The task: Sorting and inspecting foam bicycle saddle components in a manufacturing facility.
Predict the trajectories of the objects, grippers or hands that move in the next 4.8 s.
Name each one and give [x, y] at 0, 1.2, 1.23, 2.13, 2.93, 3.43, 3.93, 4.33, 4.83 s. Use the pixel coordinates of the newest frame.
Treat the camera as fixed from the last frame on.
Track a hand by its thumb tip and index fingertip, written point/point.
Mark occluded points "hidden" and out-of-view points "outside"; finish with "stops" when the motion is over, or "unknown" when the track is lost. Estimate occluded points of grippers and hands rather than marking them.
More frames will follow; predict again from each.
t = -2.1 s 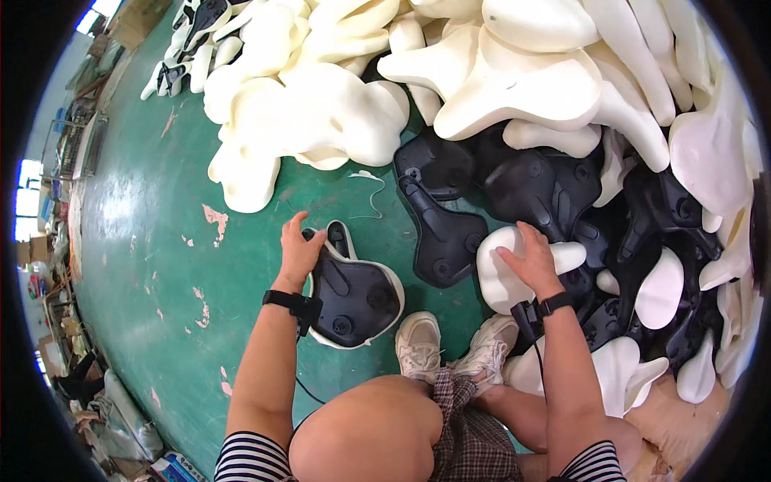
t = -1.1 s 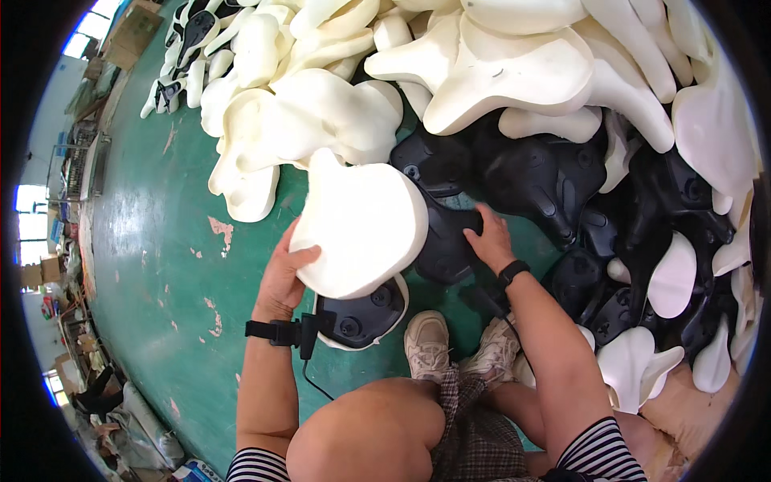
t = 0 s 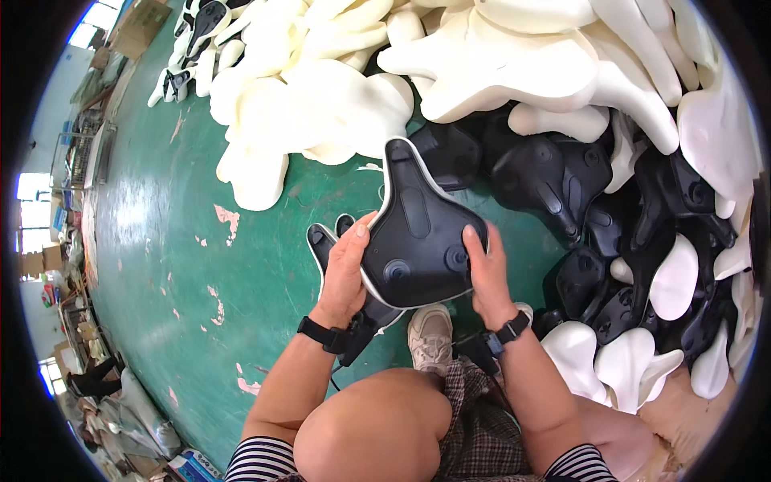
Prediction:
white foam saddle pad: [381, 219] [384, 260] [383, 260] [390, 257] [365, 361] stops
black plastic saddle base: [419, 241] [388, 301] [387, 301] [392, 297] [368, 308] stops
left hand: [369, 229]/[385, 216] [307, 203]/[334, 213] [308, 205]/[333, 215] [358, 235]/[336, 204] [306, 222]/[294, 200] [381, 250]/[384, 230] [400, 248]/[404, 230] [364, 191]/[367, 175] [466, 133]/[443, 86]
right hand: [469, 231]/[474, 222] [447, 277]/[448, 257] [448, 277]/[448, 257] [451, 273]/[453, 255] [565, 308]/[555, 303] [555, 373]/[544, 357] [584, 271]/[582, 271] [584, 112]/[576, 113] [567, 77]/[570, 73]

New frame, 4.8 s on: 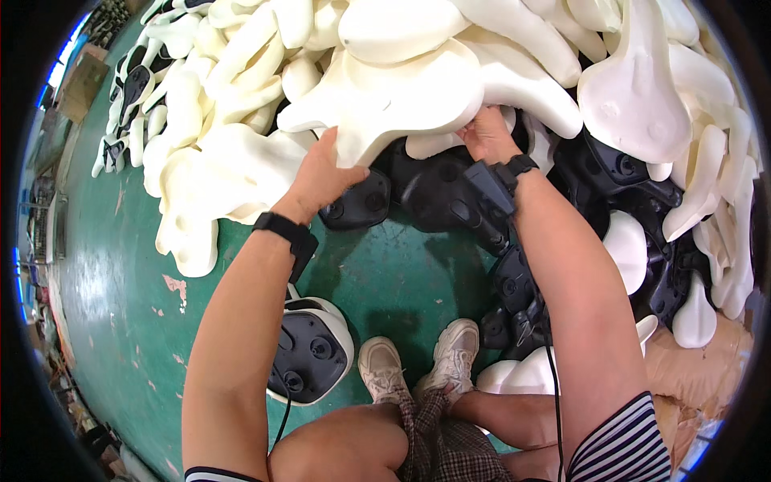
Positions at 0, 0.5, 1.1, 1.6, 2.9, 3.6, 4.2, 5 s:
cream foam saddle pad with dark mark: [404, 94] [344, 245] [338, 271] [343, 231] [297, 303] [267, 300] [261, 246] [263, 254]
black plastic saddle base: hidden hidden hidden [462, 201] [350, 290] [315, 273] [308, 299] [280, 311]
left hand: [361, 173]/[336, 131] [285, 209]/[270, 195] [325, 246]/[321, 220] [323, 218]/[322, 199] [243, 200]/[252, 162] [190, 208]/[200, 191] [148, 289]/[164, 274] [254, 347]/[256, 335]
right hand: [455, 90]/[463, 84] [490, 310]/[484, 293] [556, 266]/[552, 261] [570, 173]/[560, 136] [445, 272]/[432, 238] [402, 253]/[395, 221] [374, 260]/[375, 208] [315, 305]/[311, 233]

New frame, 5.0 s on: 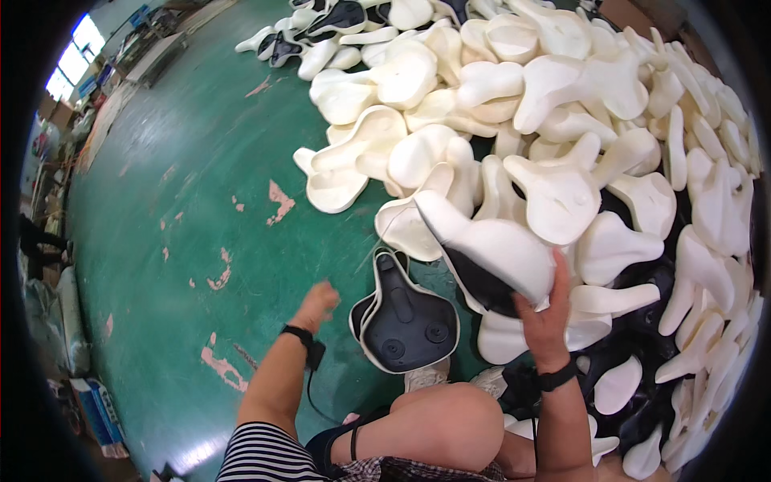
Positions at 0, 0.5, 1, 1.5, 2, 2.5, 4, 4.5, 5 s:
black saddle base with white foam: [364, 317] [375, 362] hidden hidden hidden hidden hidden hidden hidden
black plastic saddle base: [407, 323] [411, 352] hidden hidden hidden hidden hidden hidden hidden
cream foam saddle pad with dark mark: [500, 247] [412, 296] hidden hidden hidden hidden hidden hidden hidden
black plastic saddle base: [482, 287] [413, 344] hidden hidden hidden hidden hidden hidden hidden
white foam saddle pad: hidden hidden hidden hidden [518, 329] [518, 329] [533, 290] [573, 251] [515, 275]
white foam saddle pad: hidden hidden hidden hidden [580, 456] [580, 456] [580, 456] [572, 335] [492, 372]
white foam saddle pad: hidden hidden hidden hidden [510, 481] [510, 481] [544, 462] [560, 476] [560, 476]
left hand: [332, 295]/[333, 287] [352, 357]/[368, 346] outside [310, 445]/[337, 423] [304, 398]/[315, 387] [549, 373]/[547, 362] [520, 299]/[512, 276] [551, 273]/[549, 240] [466, 322]/[472, 295]
right hand: [517, 295]/[544, 257] [442, 327]/[424, 293] [578, 268]/[598, 206] outside [428, 465]/[433, 455] [547, 475]/[549, 474] [553, 441]/[577, 437] [572, 397]/[595, 373] [552, 460]/[560, 464]

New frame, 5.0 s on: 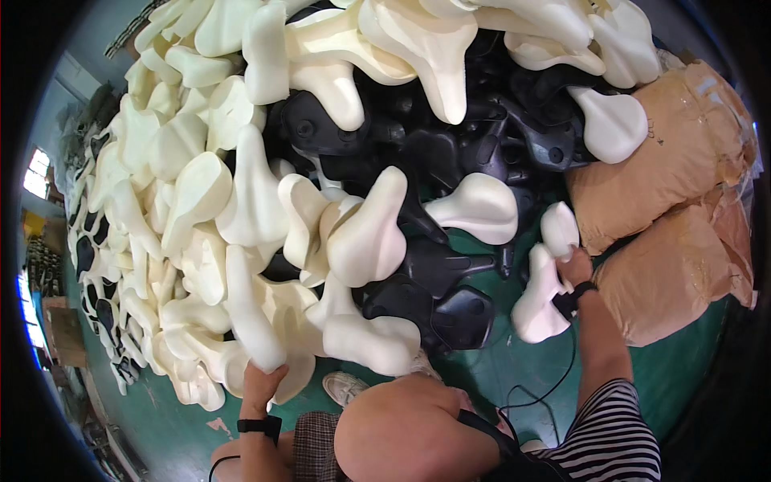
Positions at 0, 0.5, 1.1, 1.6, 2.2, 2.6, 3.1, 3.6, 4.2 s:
white foam saddle pad: [253, 311] [277, 303] stops
white foam saddle pad: [559, 229] [367, 265] [382, 261] stops
white foam saddle pad: [538, 301] [538, 301] [456, 339] [271, 164] stops
white foam saddle pad: hidden [379, 348] [316, 322] [314, 335] [368, 336] [380, 336] [311, 267] [301, 292] [323, 350]
black plastic saddle base: hidden hidden hidden hidden [452, 304] [458, 303] [372, 267] [329, 297] [343, 334]
black plastic saddle base: hidden [529, 302] [529, 302] [509, 293] hidden hidden hidden hidden hidden
left hand: [283, 369]/[267, 352] [361, 387]/[351, 347] [299, 342]/[296, 328] [275, 342]/[283, 337] [355, 362]/[345, 331] [349, 360]/[344, 335] [264, 331]/[267, 292] [274, 316]/[293, 292] [255, 293]/[248, 272]
right hand: [553, 255]/[567, 242] [437, 304]/[437, 270] [448, 342]/[443, 298] [474, 289]/[484, 282] [482, 344]/[486, 342] [493, 291]/[497, 281] [437, 232]/[427, 214] [361, 261]/[360, 236] [385, 314]/[380, 284]

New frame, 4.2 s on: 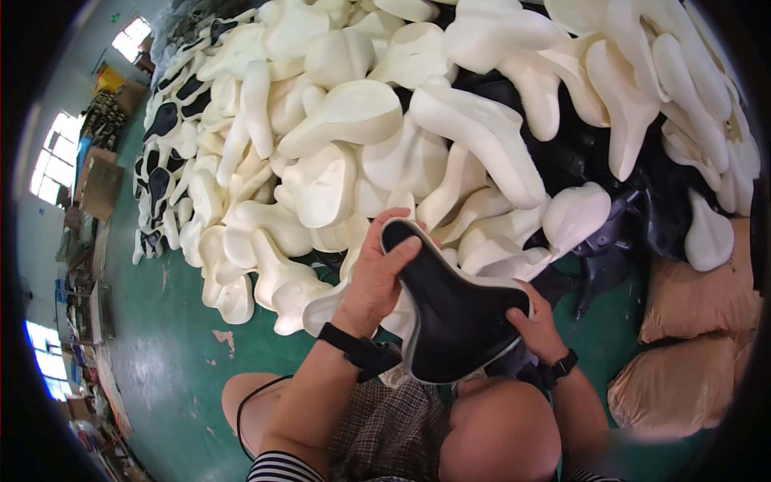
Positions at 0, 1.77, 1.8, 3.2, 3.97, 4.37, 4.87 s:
white foam saddle pad: [500, 255] [503, 273] [503, 273] [392, 260] [378, 295] [378, 327] [392, 318]
white foam saddle pad: [410, 319] [417, 383] stops
black plastic saddle base: [455, 313] [411, 364] stops
black plastic saddle base: hidden [523, 352] [531, 346] [430, 280] [420, 290] [413, 316] [429, 310]
left hand: [412, 239]/[403, 214] [483, 270]/[492, 240] [476, 270]/[484, 239] [366, 289]/[382, 270] [365, 268]/[358, 248] [380, 259]/[370, 231] [386, 257]/[373, 236]
right hand: [504, 311]/[505, 283] [540, 351]/[543, 341] [550, 347]/[552, 335] [467, 258]/[472, 253] [478, 281]/[478, 255] [490, 313]/[489, 278] [488, 320]/[484, 289]

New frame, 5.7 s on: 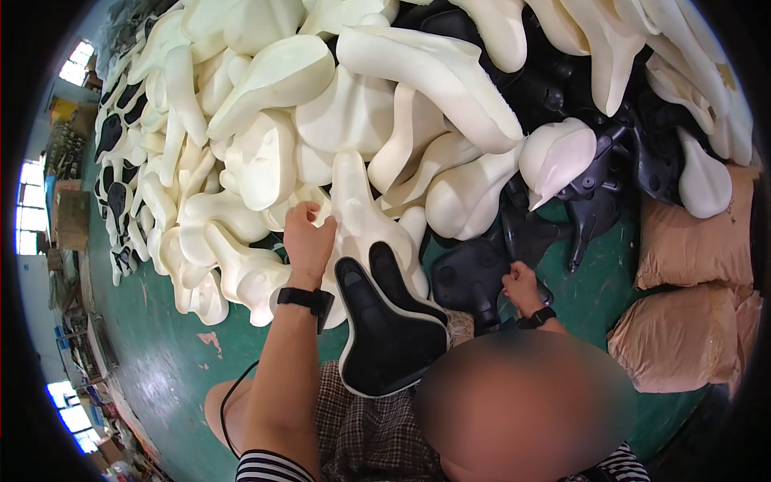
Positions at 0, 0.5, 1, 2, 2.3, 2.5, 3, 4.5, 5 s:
white foam saddle pad: [361, 223] [299, 174] [291, 269] [260, 248] [257, 256] [271, 249] [310, 248] [373, 284] [400, 179]
white foam saddle pad: [346, 337] [346, 337] [346, 337] [346, 337] [346, 337] [346, 337] hidden [291, 291] [268, 190]
white foam saddle pad: [417, 287] [417, 287] [417, 287] [417, 287] [417, 287] [417, 287] hidden [365, 248] [398, 120]
black plastic saddle base: [398, 287] [398, 287] [398, 287] hidden hidden hidden hidden [353, 255] [371, 131]
black plastic saddle base: [385, 340] [385, 340] [385, 340] hidden hidden hidden hidden [308, 274] [280, 176]
black plastic saddle base: [470, 277] [482, 254] [479, 288] [323, 251] [322, 241] [332, 242] [342, 290] [394, 327] [423, 273]
left hand: [331, 221]/[315, 207] [261, 227]/[247, 194] [249, 281]/[256, 266] [255, 269]/[294, 249] [260, 268]/[292, 247] [265, 261]/[291, 241] [244, 245]/[230, 225] [346, 327]/[354, 319] [332, 255]/[363, 243]
right hand: [504, 277]/[508, 275] [502, 274]/[513, 271] [512, 270]/[508, 262] [368, 203]/[364, 190] [375, 209]/[380, 181] [388, 216]/[388, 195] [401, 253]/[396, 213] [393, 305]/[375, 284] [422, 194]/[392, 151]

